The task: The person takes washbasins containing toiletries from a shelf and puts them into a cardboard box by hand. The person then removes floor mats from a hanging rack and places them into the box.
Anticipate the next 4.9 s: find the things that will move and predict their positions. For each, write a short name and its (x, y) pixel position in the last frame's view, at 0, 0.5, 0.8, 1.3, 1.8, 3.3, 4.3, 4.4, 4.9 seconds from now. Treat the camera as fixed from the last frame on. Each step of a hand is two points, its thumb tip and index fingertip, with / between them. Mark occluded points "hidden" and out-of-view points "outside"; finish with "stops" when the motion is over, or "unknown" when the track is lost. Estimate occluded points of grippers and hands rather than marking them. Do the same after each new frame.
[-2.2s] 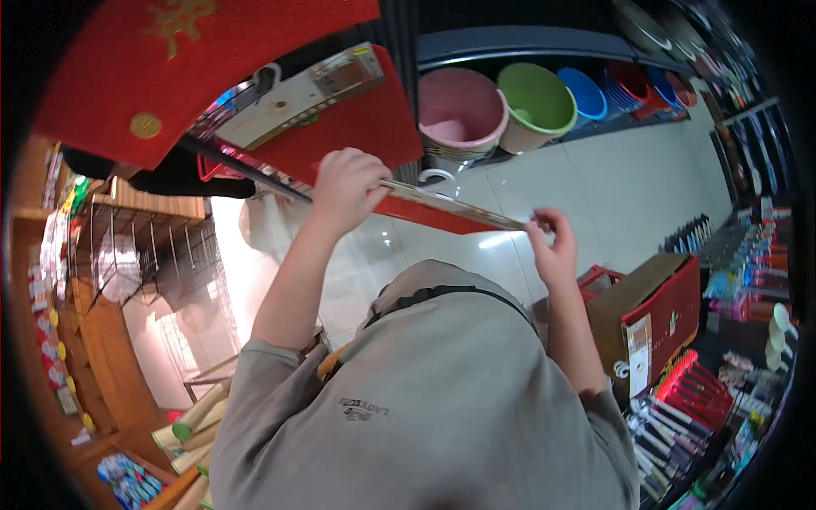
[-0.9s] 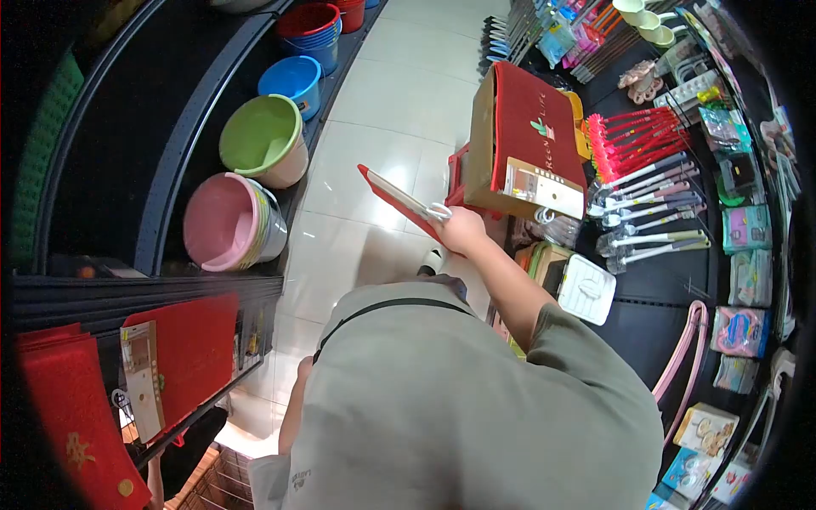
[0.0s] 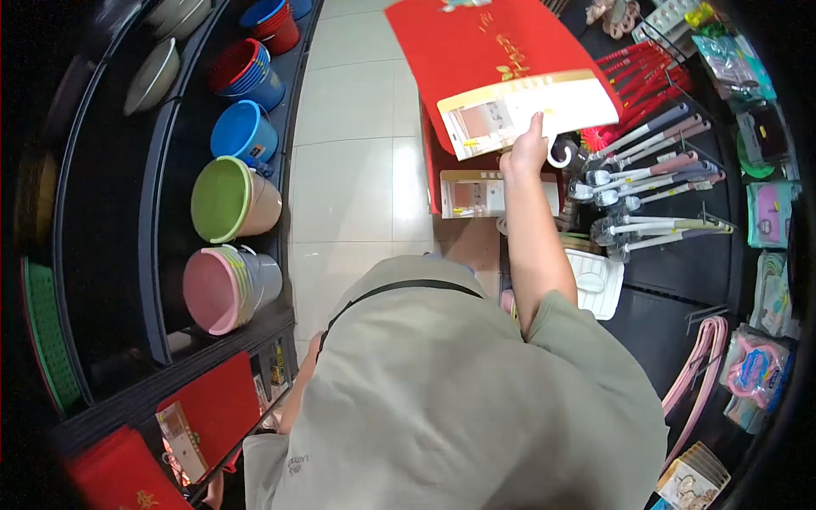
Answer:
red Happy Tree floor mat: (500, 57) (492, 121) (491, 127) stops
left hand: (328, 335)/(326, 336) (320, 313)/(320, 313) (320, 305)/(319, 305) (324, 304)/(320, 304) (332, 311)/(324, 309) (350, 298)/(342, 297) (339, 290)/(329, 290) (336, 291)/(328, 292) (339, 325)/(333, 325)
right hand: (538, 114)/(530, 106) (518, 185)/(507, 179) (514, 198)/(504, 196) (502, 238)/(490, 240) (508, 229)/(501, 234) (513, 220)/(516, 235) (506, 234)/(508, 230) stops

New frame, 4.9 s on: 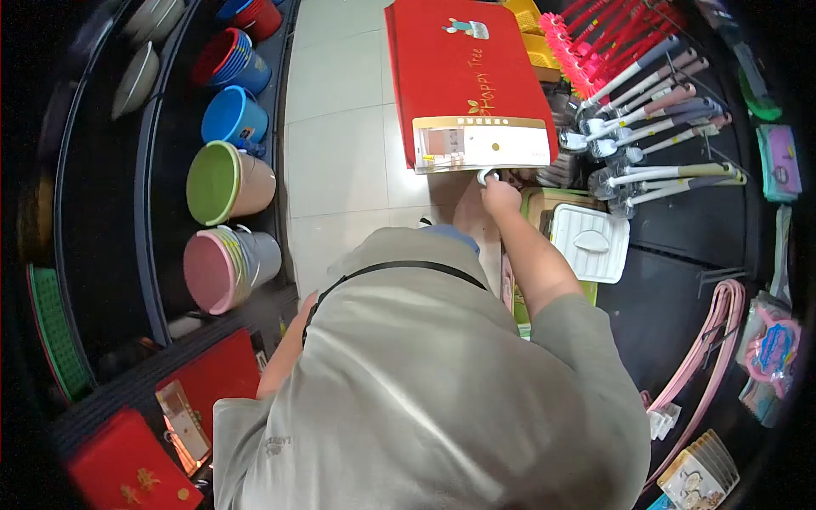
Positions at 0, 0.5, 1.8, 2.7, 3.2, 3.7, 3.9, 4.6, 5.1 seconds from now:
red Happy Tree floor mat: (468, 82) (468, 82) (468, 82) (464, 73) (465, 51) (332, 29) (291, 149) (302, 338) (236, 384)
left hand: (324, 294)/(320, 294) (349, 354)/(348, 354) (383, 304)/(379, 307) (381, 272)/(378, 275) (385, 271)/(382, 273) (365, 287)/(365, 286) (312, 310)/(301, 306) (266, 378)/(256, 373) (224, 438)/(218, 435)
right hand: (485, 190)/(490, 188) (483, 185)/(488, 183) (534, 163)/(538, 166) (548, 135)/(563, 134) (551, 80)/(568, 67) (393, 48)/(381, 9) (319, 122)/(283, 88) (252, 380)/(225, 387) (204, 339)/(195, 304)

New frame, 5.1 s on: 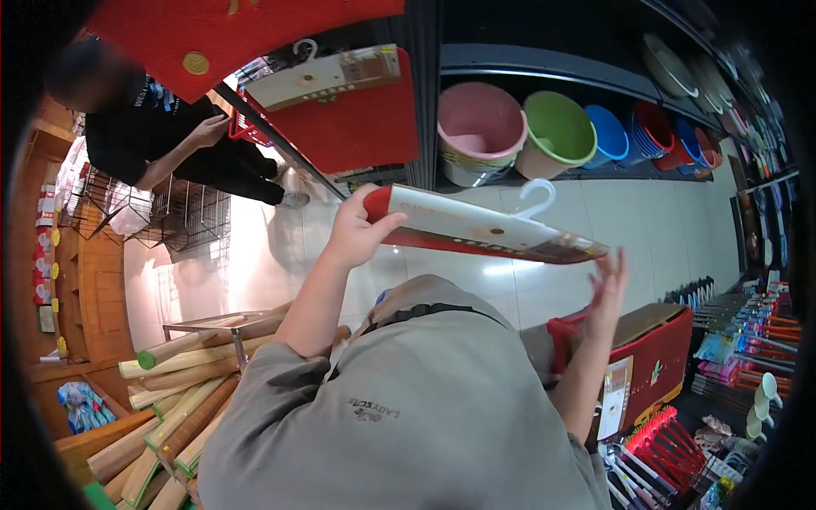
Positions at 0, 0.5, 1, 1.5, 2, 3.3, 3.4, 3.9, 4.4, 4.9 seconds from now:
red Happy Tree floor mat: (474, 236) (363, 162) (334, 129) (341, 120) stops
dark red Green Life cactus floor mat: (648, 376) (648, 376) (648, 376) (648, 376) (648, 376) (648, 376) (641, 371) (661, 370) (722, 311) (566, 233)
left hand: (404, 217)/(396, 199) (265, 140)/(257, 128) (249, 108)/(244, 97) (261, 105)/(254, 104) (322, 164)/(325, 168) (523, 337)/(517, 327) (524, 343)/(517, 333) (510, 336)/(500, 326) (431, 309)/(428, 312) (423, 225)/(423, 216)
right hand: (610, 273)/(623, 251) (464, 166)/(478, 129) (433, 142)/(447, 114) (521, 304)/(530, 304) (516, 365)/(527, 364) (604, 418)/(601, 415) (614, 421)/(610, 418) (676, 421)/(676, 418) (716, 328)/(713, 319) (692, 265)/(688, 265)

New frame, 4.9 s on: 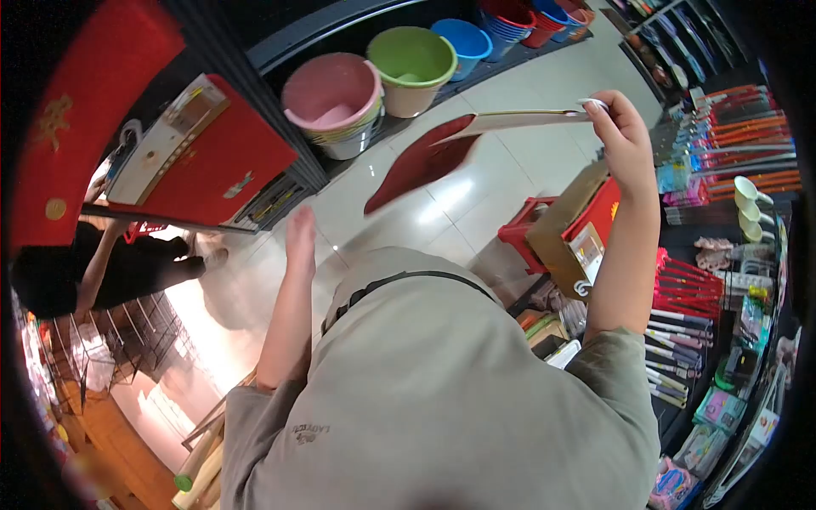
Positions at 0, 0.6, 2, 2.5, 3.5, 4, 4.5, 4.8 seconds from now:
dark red Green Life cactus floor mat: (453, 147) (344, 197) (199, 183) (208, 176) (199, 167) stops
red sunflower floor mat: (595, 229) (595, 229) (595, 229) (595, 229) (595, 229) (595, 229) (640, 240) (654, 227)
left hand: (309, 218)/(308, 209) (257, 241)/(243, 211) (136, 230)/(136, 225) (137, 214)/(141, 220) (315, 196)/(313, 190) (456, 258)/(446, 252) (445, 260)/(438, 255) (446, 263)/(435, 260)
right hand: (588, 105)/(585, 107) (359, 80)/(364, 80) (421, 139)/(426, 129) (452, 159)/(456, 151) (572, 293)/(568, 295) (587, 293)/(582, 293) (630, 287)/(629, 285) (665, 256)/(660, 253)

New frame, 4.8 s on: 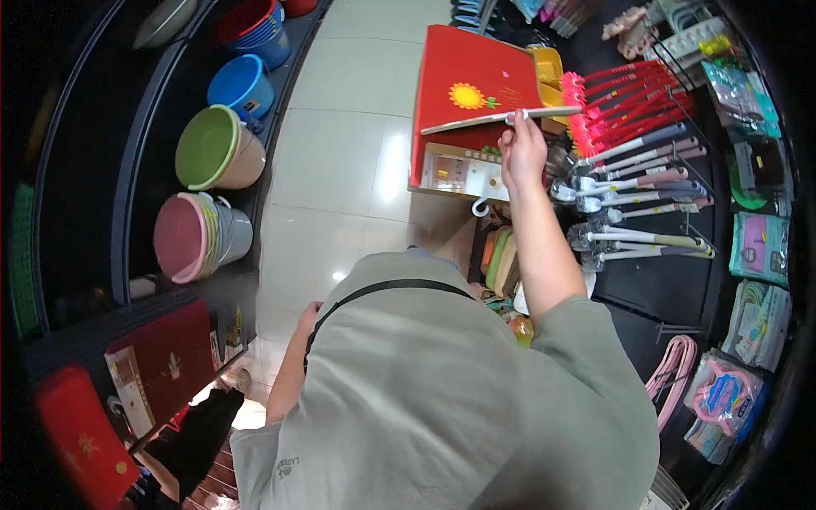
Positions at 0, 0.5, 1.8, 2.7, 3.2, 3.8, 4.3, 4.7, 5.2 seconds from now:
red sunflower floor mat: (482, 89) (417, 30) (202, 323) (179, 383) (161, 392) (162, 383) (162, 365) stops
left hand: (324, 305)/(321, 304) (313, 355)/(313, 356) (173, 394)/(149, 382) (174, 447)/(169, 443) (157, 439)/(154, 435) (154, 431)/(161, 434) (248, 374)/(249, 379) (295, 323)/(288, 315) (311, 324)/(304, 322)
right hand: (520, 115)/(511, 115) (306, 79)/(310, 65) (137, 364)/(144, 363) (210, 298)/(213, 279) (223, 296)/(226, 281) (297, 283)/(302, 272) (371, 292)/(380, 283) (439, 246)/(440, 245) (480, 212)/(478, 214)

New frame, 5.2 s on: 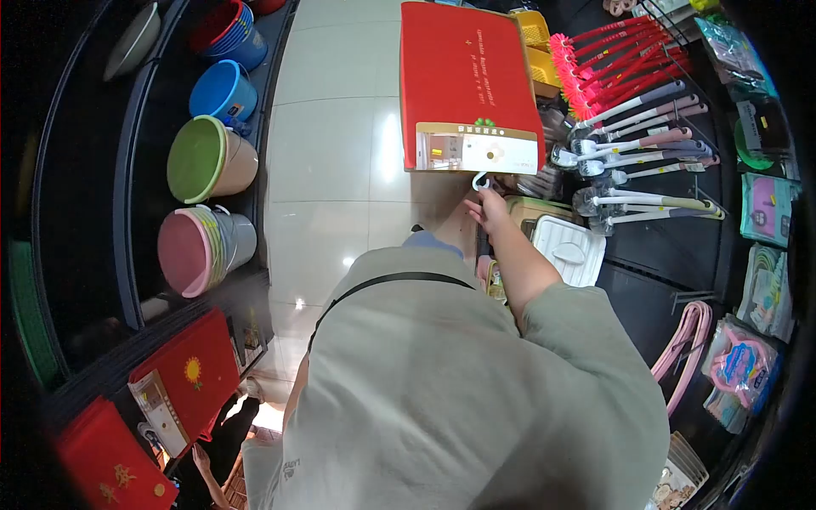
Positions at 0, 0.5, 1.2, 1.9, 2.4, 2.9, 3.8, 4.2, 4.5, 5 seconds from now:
red clover floor mat: (468, 87) (473, 87) (449, 28) (284, 206) (185, 279) (213, 340) (192, 407) (184, 415) (186, 408) (188, 392)
left hand: (324, 319)/(318, 317) (335, 284)/(331, 280) (314, 334)/(311, 332) (313, 375)/(313, 372) (253, 388)/(252, 382) (205, 410)/(189, 403) (209, 460)/(203, 456) (206, 462)/(203, 457) (201, 452)/(199, 446) (198, 444)/(201, 441)
right hand: (480, 188)/(479, 189) (501, 171)/(495, 174) (462, 22)/(433, 23) (85, 256)/(95, 266) (125, 393)/(129, 385) (130, 406)/(132, 402) (178, 333)/(169, 320) (266, 277)/(267, 262) (313, 268)/(321, 258) (316, 288)/(323, 276)

